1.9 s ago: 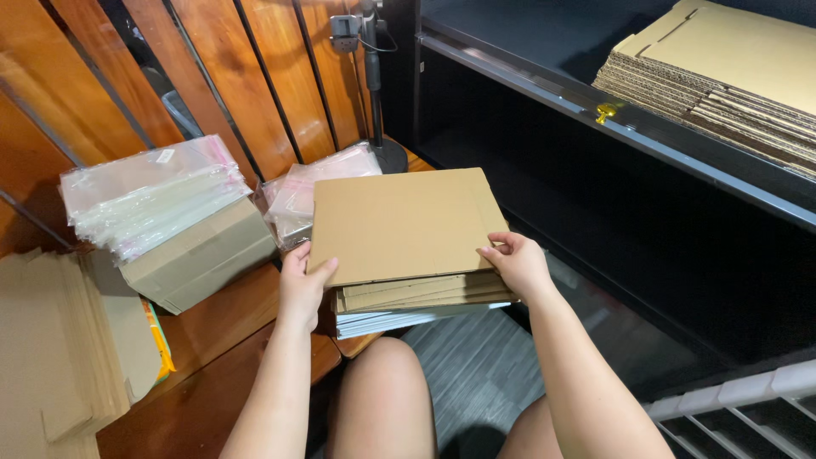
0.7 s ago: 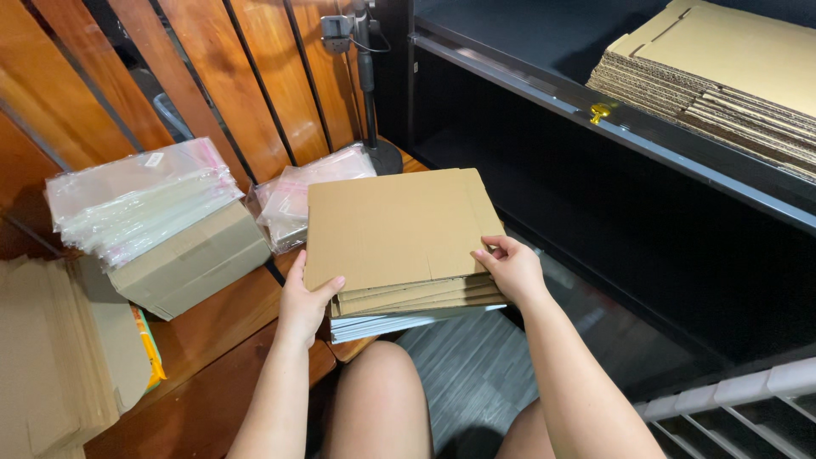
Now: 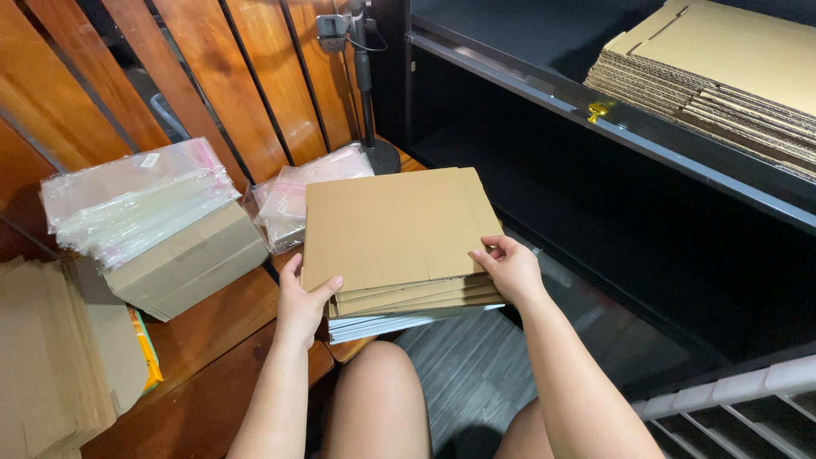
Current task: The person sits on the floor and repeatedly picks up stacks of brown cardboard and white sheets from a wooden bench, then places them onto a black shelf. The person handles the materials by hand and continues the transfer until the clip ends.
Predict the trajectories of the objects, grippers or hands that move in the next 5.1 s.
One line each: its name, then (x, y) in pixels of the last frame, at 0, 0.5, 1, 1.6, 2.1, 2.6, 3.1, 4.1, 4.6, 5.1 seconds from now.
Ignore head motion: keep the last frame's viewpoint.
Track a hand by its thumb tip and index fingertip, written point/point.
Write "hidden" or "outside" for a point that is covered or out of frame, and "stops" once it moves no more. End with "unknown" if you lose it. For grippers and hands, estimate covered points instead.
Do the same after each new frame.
brown cardboard sheet: (398, 227) (398, 227) (388, 224) (464, 150) (688, 51) (812, 23) (797, 49) (798, 64) (803, 66) (744, 55)
left hand: (343, 277)/(297, 257) (343, 276)/(301, 256) (344, 280)/(293, 253) (394, 231)/(346, 178) (580, 112)/(546, 61) (680, 39)/(654, 7) (677, 51)/(664, 30) (677, 60)/(663, 49) (674, 65)/(663, 52) (583, 148)/(580, 119)
right hand: (476, 253)/(484, 241) (475, 253)/(485, 243) (477, 249)/(490, 233) (620, 180)/(622, 160) outside outside outside outside outside outside

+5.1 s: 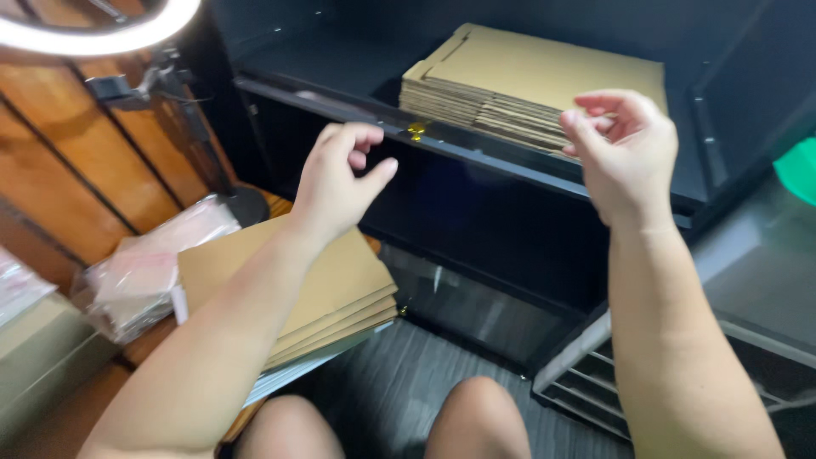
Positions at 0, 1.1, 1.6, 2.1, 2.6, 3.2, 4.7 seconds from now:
brown cardboard sheet: (309, 278) (277, 279) (248, 285) (232, 283) stops
left hand: (391, 166)/(381, 140) (205, 351)/(195, 342) (178, 352)/(149, 351) (185, 349)/(134, 339) (192, 353)/(142, 345) stops
right hand: (566, 112)/(575, 103) (367, 280)/(386, 267) (345, 283)/(360, 274) (339, 283)/(347, 268) stops

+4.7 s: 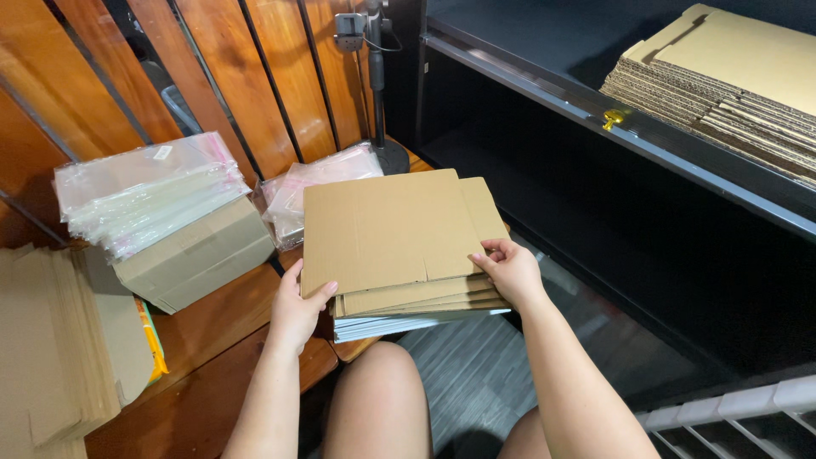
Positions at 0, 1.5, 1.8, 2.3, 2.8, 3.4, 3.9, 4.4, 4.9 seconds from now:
brown cardboard sheet: (389, 229) (553, 116) (679, 62) (801, 41) (804, 62) (800, 71) (806, 71) (761, 62) (761, 62)
left hand: (338, 281)/(302, 261) (477, 190)/(470, 130) (588, 131)/(589, 75) (696, 49)/(672, 6) (696, 57)/(683, 35) (680, 60)/(691, 52) (683, 61)/(685, 54) (658, 66)/(667, 53) (456, 222)/(459, 211)
right hand: (475, 256)/(484, 246) (780, 171)/(773, 143) outside outside outside outside outside outside (681, 182)/(681, 179)

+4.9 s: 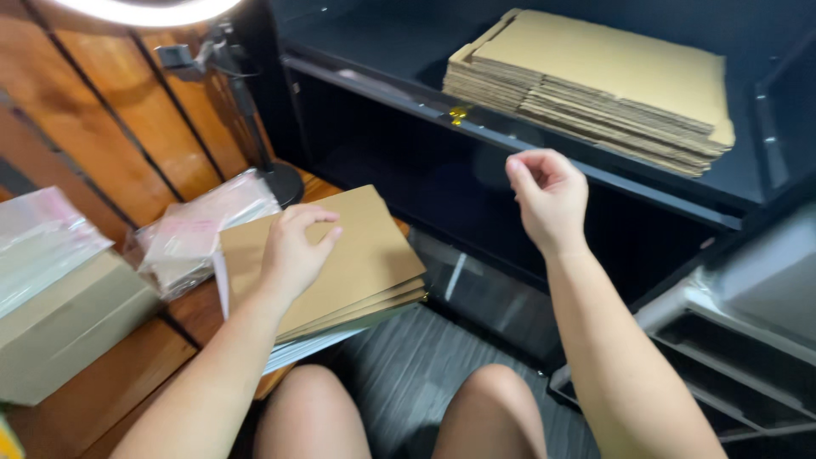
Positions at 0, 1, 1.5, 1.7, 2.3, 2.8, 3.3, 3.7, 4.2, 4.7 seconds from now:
brown cardboard sheet: (331, 261) (276, 263) (248, 263) (250, 262) (251, 260) stops
left hand: (337, 232)/(336, 220) (232, 315)/(213, 303) (232, 316)/(188, 308) (237, 315)/(193, 307) (238, 316)/(190, 304) (236, 315)/(192, 305) (236, 315)/(193, 305) (236, 314)/(191, 304) (238, 314)/(194, 303) (230, 317)/(189, 302)
right hand: (512, 162)/(512, 159) (387, 272)/(397, 265) (375, 264)/(384, 257) (377, 264)/(386, 249) (376, 264)/(380, 254) (378, 263)/(380, 255) (379, 262)/(380, 255) (379, 261)/(380, 255) (378, 262)/(380, 255) (371, 267)/(381, 253)

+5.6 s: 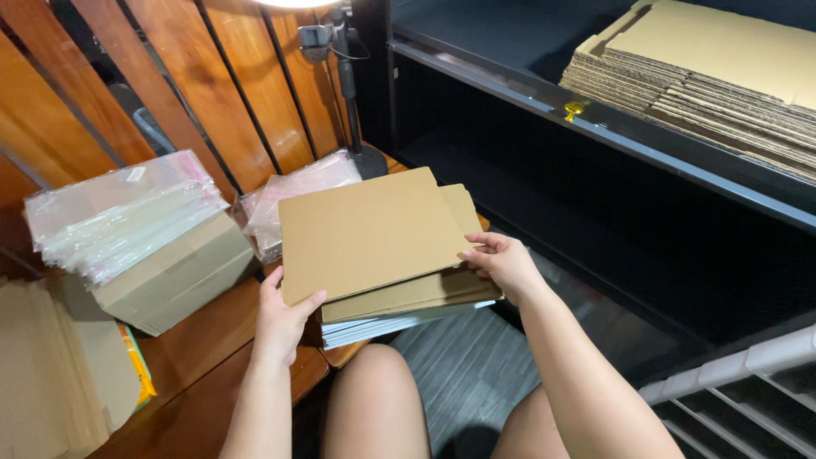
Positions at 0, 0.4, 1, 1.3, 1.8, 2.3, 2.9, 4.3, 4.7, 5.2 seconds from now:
brown cardboard sheet: (370, 235) (393, 188) (581, 75) (737, 24) (795, 20) (776, 46) (785, 49) (703, 43) stops
brown cardboard sheet: (440, 288) (440, 288) (440, 288) (440, 288) (440, 288) (440, 288) (440, 288) (440, 288) (414, 257) (393, 252)
left hand: (327, 292)/(279, 271) (341, 255)/(295, 235) (469, 149)/(470, 103) (586, 82)/(589, 62) (646, 34)/(638, 9) (637, 47)/(633, 29) (640, 53)/(633, 37) (408, 232)/(406, 219) (334, 290)/(315, 272) (329, 285)/(310, 274)
right hand: (463, 256)/(467, 238) (511, 207)/(513, 187) (783, 104)/(785, 85) outside outside outside outside (602, 196)/(605, 185) (487, 277)/(498, 260) (466, 271)/(483, 261)

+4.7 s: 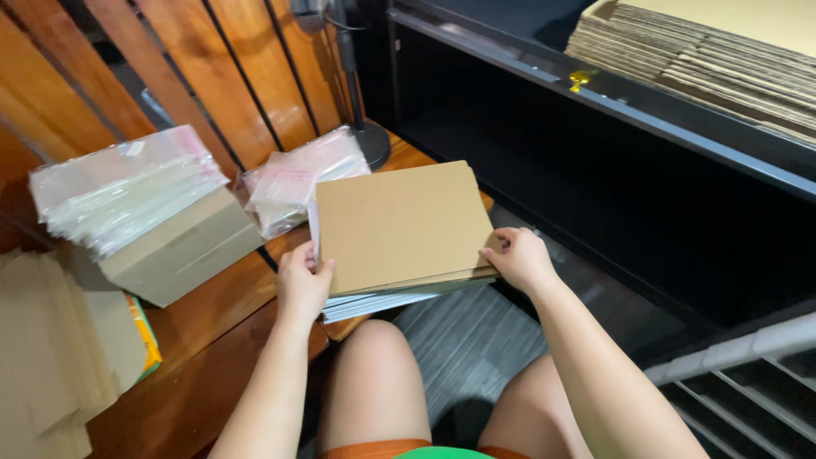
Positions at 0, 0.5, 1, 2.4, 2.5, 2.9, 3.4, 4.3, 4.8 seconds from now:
brown cardboard sheet: (402, 227) (378, 221) (358, 210) (358, 206) (359, 205) (359, 204) (360, 204) (358, 204) (353, 199)
left hand: (332, 263)/(313, 246) (325, 258)/(308, 247) (331, 256)/(293, 242) (332, 255)/(295, 241) (331, 256)/(296, 241) (332, 254)/(297, 240) (331, 254)/(296, 241) (326, 253)/(291, 244) (302, 254)/(284, 243)
right hand: (484, 252)/(497, 236) (463, 246)/(481, 236) (460, 230)/(466, 220) (456, 229)/(465, 221) (455, 228)/(465, 221) (455, 227)/(466, 220) (456, 228)/(466, 220) (458, 229)/(470, 222) (458, 227)/(467, 216)

